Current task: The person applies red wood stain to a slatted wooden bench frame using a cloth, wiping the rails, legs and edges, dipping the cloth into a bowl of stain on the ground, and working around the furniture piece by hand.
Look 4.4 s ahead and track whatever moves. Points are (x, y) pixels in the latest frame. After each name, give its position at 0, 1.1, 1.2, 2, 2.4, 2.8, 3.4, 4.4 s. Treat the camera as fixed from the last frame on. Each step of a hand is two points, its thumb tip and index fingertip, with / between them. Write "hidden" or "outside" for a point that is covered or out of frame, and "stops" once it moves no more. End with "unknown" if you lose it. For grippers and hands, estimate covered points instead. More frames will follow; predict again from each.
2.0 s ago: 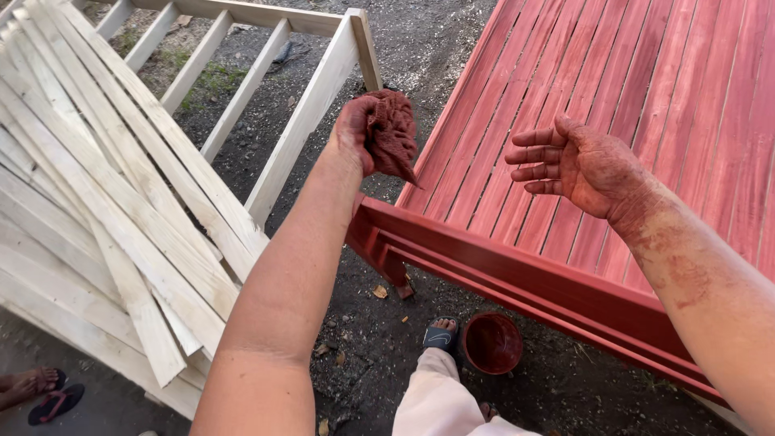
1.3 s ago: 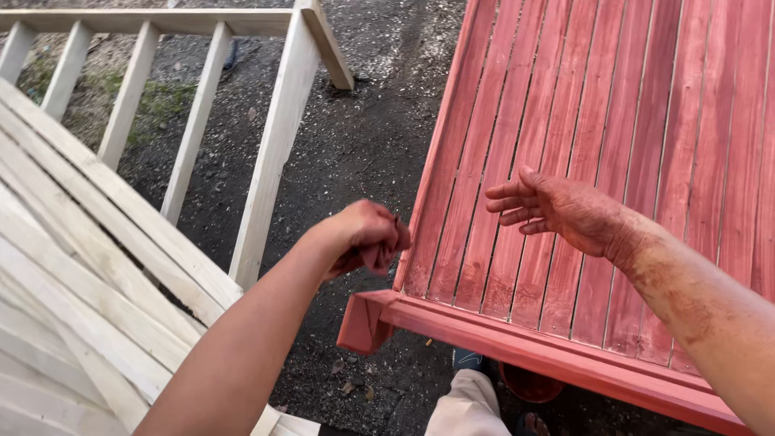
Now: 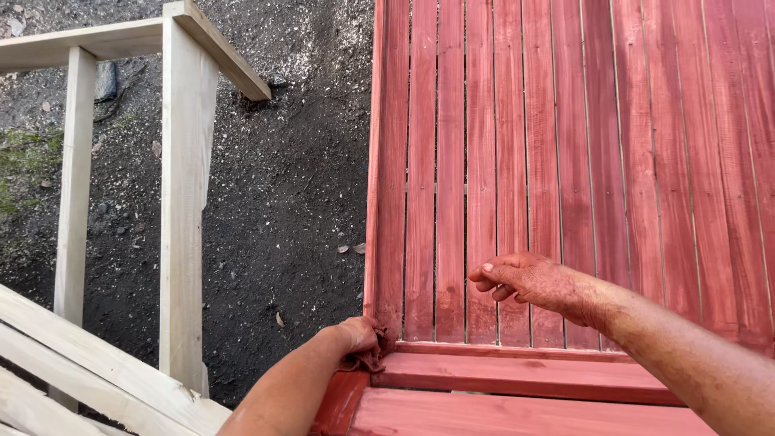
red-stained cloth rag: (369, 351) (472, 346) (506, 364) (390, 359) (506, 362) (712, 382) (605, 369) (359, 355)
left hand: (377, 358)/(381, 342) (488, 328)/(480, 332) (518, 348)/(512, 346) (410, 336)/(401, 333) (529, 351)/(521, 340) (735, 382)/(727, 365) (630, 385)/(620, 351) (379, 360)/(378, 348)
right hand: (486, 266)/(477, 282) (553, 254)/(536, 253) (560, 255)/(547, 253) (679, 225)/(651, 228) (769, 240)/(731, 240) outside outside (699, 255)/(672, 249)

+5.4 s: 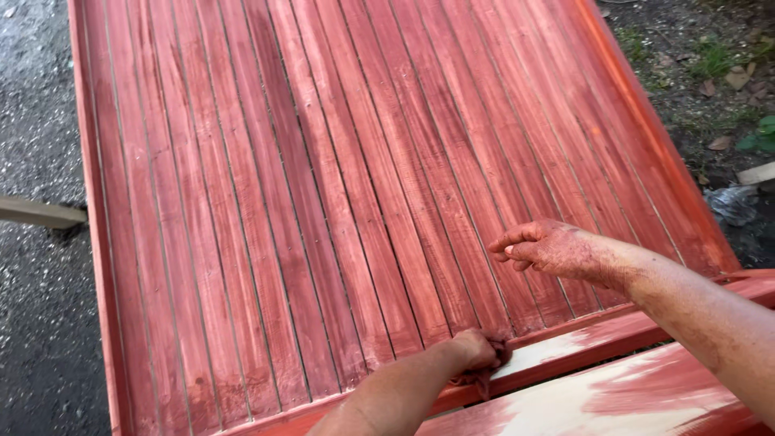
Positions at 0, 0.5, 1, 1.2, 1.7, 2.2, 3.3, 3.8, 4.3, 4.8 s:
red-stained cloth rag: (488, 361) (372, 401) (279, 420) (344, 402) (532, 354) (586, 336) (562, 338) (551, 344) (359, 403) (481, 364)
left hand: (500, 366)/(506, 346) (380, 398)/(388, 394) (289, 420)/(290, 419) (353, 396)/(356, 396) (543, 341)/(547, 338) (593, 328)/(602, 320) (575, 329)/(560, 337) (564, 332)/(563, 333) (375, 382)/(367, 385) (482, 369)/(478, 366)
right hand: (505, 250)/(494, 247) (491, 254)/(484, 248) (476, 262)/(468, 256) (478, 255)/(466, 248) (555, 213)/(537, 221) (580, 214)/(563, 219) (573, 231)/(556, 235) (567, 233)/(547, 236) (542, 236)/(525, 237) (588, 228)/(560, 228)

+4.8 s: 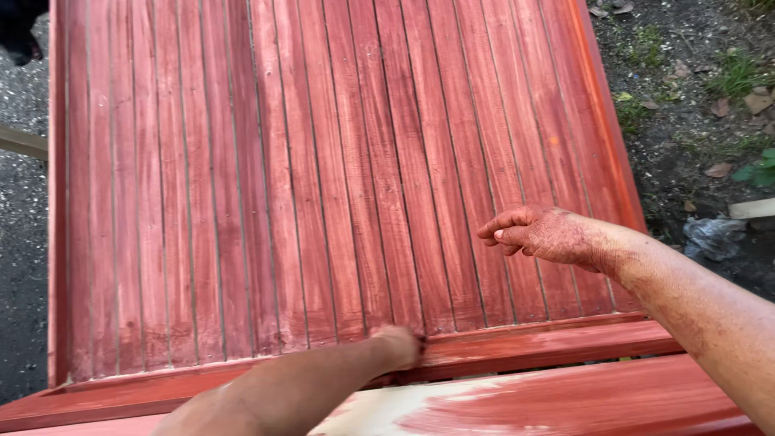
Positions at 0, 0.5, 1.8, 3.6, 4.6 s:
red-stained cloth rag: (409, 354) (578, 349) (376, 366) (352, 358) (667, 345)
left hand: (408, 359)/(408, 356) (590, 339)/(569, 357) (383, 348)/(381, 346) (357, 364)/(367, 361) (668, 344)/(648, 333)
right hand: (503, 242)/(484, 237) (560, 232)/(542, 231) (498, 240)/(484, 236) (509, 242)/(494, 238) (597, 221)/(577, 215)

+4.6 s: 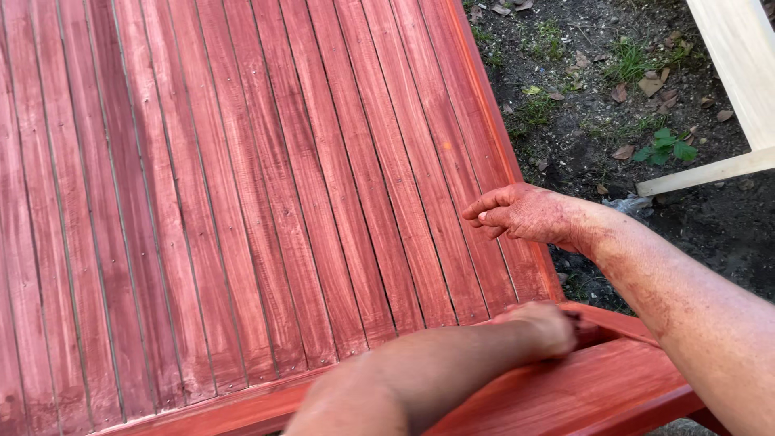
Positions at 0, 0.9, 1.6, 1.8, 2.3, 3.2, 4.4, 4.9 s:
red-stained cloth rag: (567, 333) (419, 355) (189, 421) (233, 413) (380, 352) (595, 358) (222, 402) outside
left hand: (566, 333)/(552, 323) (446, 346)/(449, 347) (195, 417)/(203, 414) (246, 402)/(253, 399) (390, 343)/(396, 345) (671, 333)/(642, 327) (242, 403)/(253, 399) outside/(72, 434)
right hand: (480, 223)/(467, 217) (425, 232)/(419, 229) (362, 249)/(358, 245) (372, 243)/(369, 239) (422, 222)/(417, 219) (485, 193)/(469, 188) (227, 320)/(227, 306) (233, 330)/(238, 311)

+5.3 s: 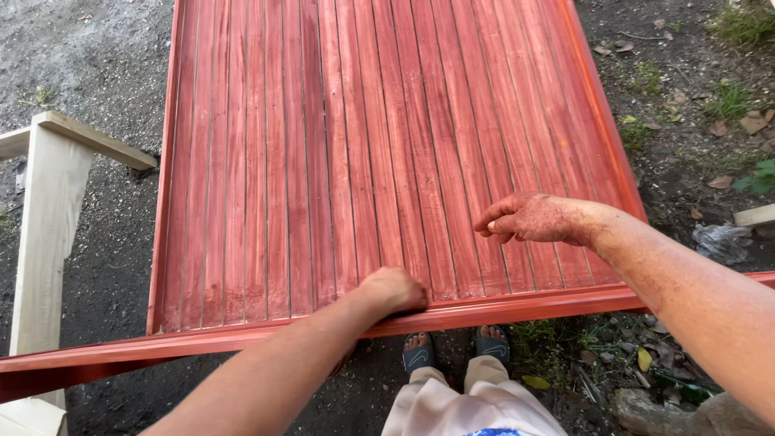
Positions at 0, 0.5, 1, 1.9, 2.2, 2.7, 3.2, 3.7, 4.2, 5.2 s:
red-stained cloth rag: (409, 303) (538, 271) (520, 242) (497, 291) (512, 291) (354, 310) (247, 320) (376, 321) (626, 303) (239, 338)
left hand: (424, 304)/(420, 301) (556, 256)/(567, 265) (498, 202)/(513, 202) (521, 276)/(522, 251) (531, 294)/(525, 307) (365, 306)/(366, 311) (272, 321)/(254, 318) (413, 310)/(386, 312) (652, 294)/(624, 296) (257, 321)/(253, 322)
right hand: (492, 229)/(480, 229) (532, 200)/(519, 214) (536, 234)/(514, 214) (520, 278)/(515, 285) (547, 271)/(530, 242) (467, 247)/(460, 232) (436, 249)/(425, 236) (490, 232)/(477, 220) (542, 219)/(523, 207) (389, 240)/(381, 231)

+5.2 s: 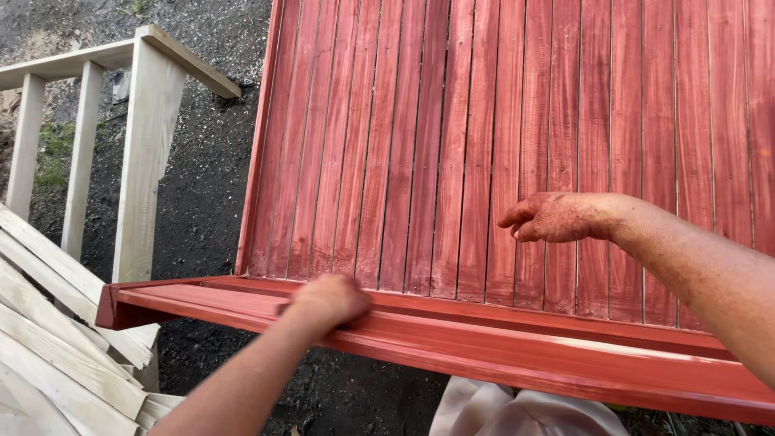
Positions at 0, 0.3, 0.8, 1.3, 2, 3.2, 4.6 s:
red-stained cloth rag: (339, 310) (221, 294) (428, 328) (732, 391) (403, 328) (456, 328) outside
left hand: (361, 298)/(351, 294) (288, 294)/(263, 284) (446, 326)/(429, 322) (756, 391)/(733, 385) (433, 318)/(412, 317) (484, 328)/(455, 335) outside
right hand: (523, 238)/(506, 222) (531, 240)/(519, 223) (601, 254)/(580, 234) (657, 263)/(629, 240) (637, 261)/(610, 240) (642, 264)/(616, 241) outside

